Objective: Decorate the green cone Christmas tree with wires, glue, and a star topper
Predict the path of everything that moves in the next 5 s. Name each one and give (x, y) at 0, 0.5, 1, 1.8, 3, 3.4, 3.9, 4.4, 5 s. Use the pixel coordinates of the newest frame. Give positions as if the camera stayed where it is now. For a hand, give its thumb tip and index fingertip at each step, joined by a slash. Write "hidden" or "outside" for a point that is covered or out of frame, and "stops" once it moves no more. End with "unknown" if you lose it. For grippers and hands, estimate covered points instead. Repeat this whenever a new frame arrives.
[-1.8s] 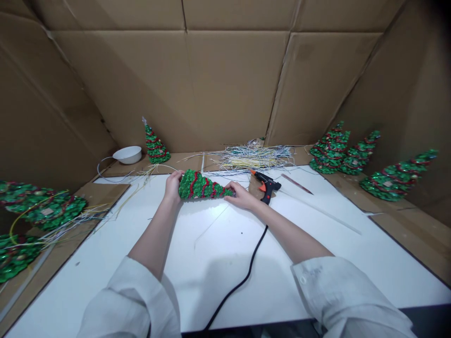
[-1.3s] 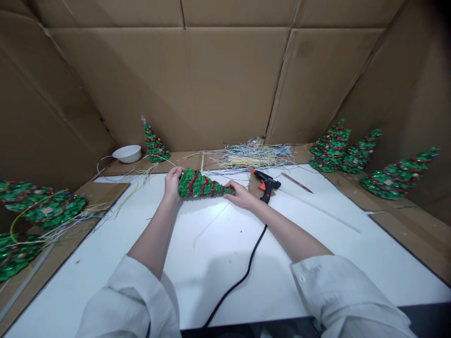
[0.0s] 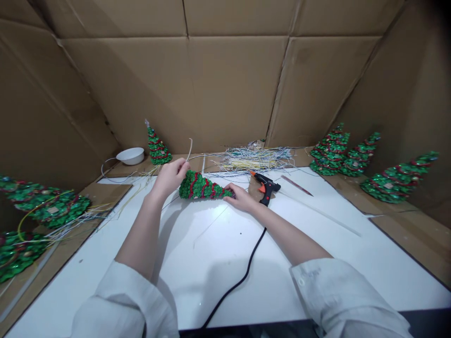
small green Christmas tree with red garland: (202, 188) (200, 188) (200, 187) (207, 187) (215, 189) stops
flat metal tweezers: (297, 186) (297, 186) (297, 186) (297, 186) hidden (296, 177) (225, 139) (224, 153) (224, 175)
thin pale yellow wire: (190, 153) (163, 170) hidden hidden hidden hidden hidden hidden hidden
left hand: (188, 165)/(187, 171) (166, 161)/(168, 167) unknown

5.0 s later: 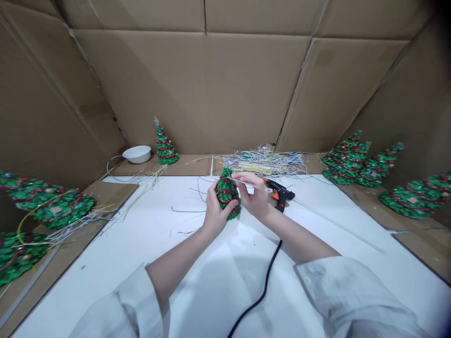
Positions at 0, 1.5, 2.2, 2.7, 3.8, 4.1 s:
flat metal tweezers: (252, 185) (235, 196) (243, 202) (263, 191) (254, 201) (251, 203)
right hand: (239, 185)/(239, 182) (230, 188)/(223, 186) (229, 192)/(224, 190) (245, 186)/(236, 183) (239, 194)/(230, 189) (237, 195)/(228, 189)

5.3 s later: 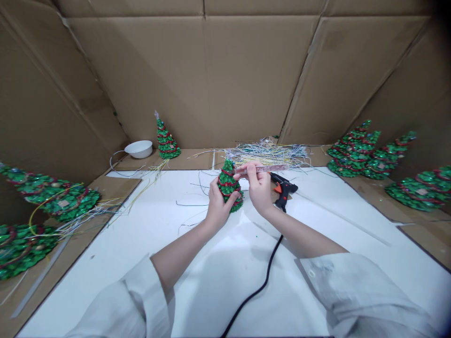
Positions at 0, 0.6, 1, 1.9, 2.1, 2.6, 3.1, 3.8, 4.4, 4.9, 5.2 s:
flat metal tweezers: (262, 169) (259, 168) (251, 171) (255, 166) (259, 165) (251, 167) (248, 170) (264, 164) (262, 175) (261, 173) (261, 168)
left hand: (236, 192)/(222, 177) (236, 192)/(222, 178) (237, 192)/(222, 178) (234, 189)/(222, 173) (236, 188)/(230, 173) (235, 184)/(231, 172) stops
right hand: (249, 164)/(242, 169) (250, 160)/(244, 167) (246, 156)/(243, 166) (249, 156)/(243, 166) (252, 156)/(244, 165) (248, 154)/(243, 165) (245, 155)/(242, 166) (254, 160)/(244, 167) (246, 172)/(237, 174) (246, 171)/(237, 173) (249, 164)/(240, 169)

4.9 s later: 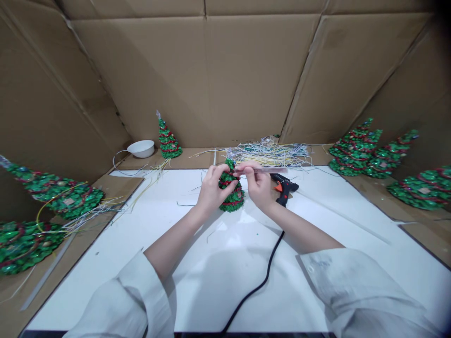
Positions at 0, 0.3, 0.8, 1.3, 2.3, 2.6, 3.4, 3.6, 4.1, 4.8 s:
flat metal tweezers: (261, 171) (261, 166) (260, 167) (263, 166) (261, 184) (260, 186) (260, 188) (260, 188) (260, 188) (256, 167)
left hand: (234, 182)/(230, 171) (234, 182)/(230, 171) (232, 178)/(231, 171) (227, 173)/(230, 173) (226, 173)/(227, 173) (226, 173)/(226, 176) (224, 177)/(225, 179) (223, 177)/(224, 180) (223, 174)/(225, 176) (225, 178)/(226, 179)
right hand: (247, 169)/(238, 171) (249, 162)/(241, 168) (252, 157)/(243, 166) (251, 158)/(242, 166) (245, 176)/(236, 174) (244, 178)/(236, 176) (242, 180)/(236, 178) (242, 180)/(236, 178) (243, 179)/(235, 178) (240, 166)/(234, 174)

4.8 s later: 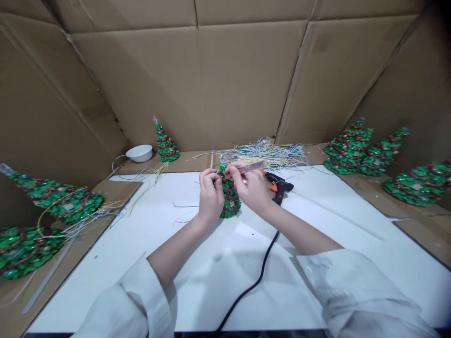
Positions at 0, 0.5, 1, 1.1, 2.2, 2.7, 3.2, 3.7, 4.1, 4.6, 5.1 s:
flat metal tweezers: (247, 168) (251, 164) (251, 164) (257, 162) (246, 178) (246, 178) (245, 178) (257, 171) (253, 171) (228, 195) (226, 194)
left hand: (219, 180)/(220, 181) (223, 179)/(222, 174) (224, 179)/(225, 176) (223, 176)/(225, 174) (213, 172)/(216, 176) (210, 171)/(214, 177) (206, 168)/(210, 174) (203, 164)/(207, 171) (213, 167)/(211, 171) (211, 168)/(210, 166) (197, 169)/(199, 164)
right hand: (231, 168)/(227, 175) (236, 163)/(230, 172) (242, 160)/(235, 169) (245, 160)/(238, 169) (233, 173)/(227, 176) (233, 173)/(227, 177) (234, 173)/(227, 176) (240, 168)/(233, 172) (245, 166)/(235, 166) (226, 182)/(223, 178) (224, 182)/(220, 174)

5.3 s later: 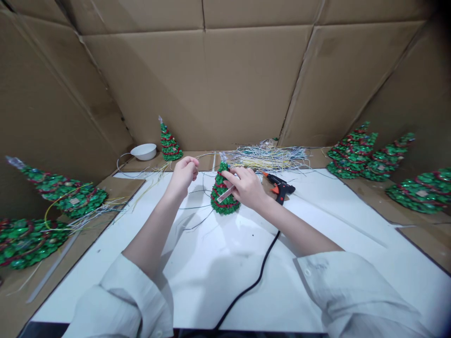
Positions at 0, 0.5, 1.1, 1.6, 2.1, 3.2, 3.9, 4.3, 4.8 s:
flat metal tweezers: (226, 193) (225, 194) (234, 198) (258, 196) (257, 194) (258, 176) (249, 183) (243, 200) (245, 179)
left hand: (196, 170)/(197, 165) (218, 192)/(225, 175) (229, 196)/(222, 182) (232, 180)/(230, 175) (224, 177)/(228, 174) (220, 191)/(224, 175) (230, 193)/(226, 183) stops
right hand: (226, 182)/(221, 174) (228, 181)/(221, 175) (229, 182)/(224, 176) (244, 198)/(235, 185) (243, 190)/(236, 182) (237, 178)/(234, 175) (229, 182)/(228, 185) (231, 193)/(227, 195) (227, 181)/(228, 183)

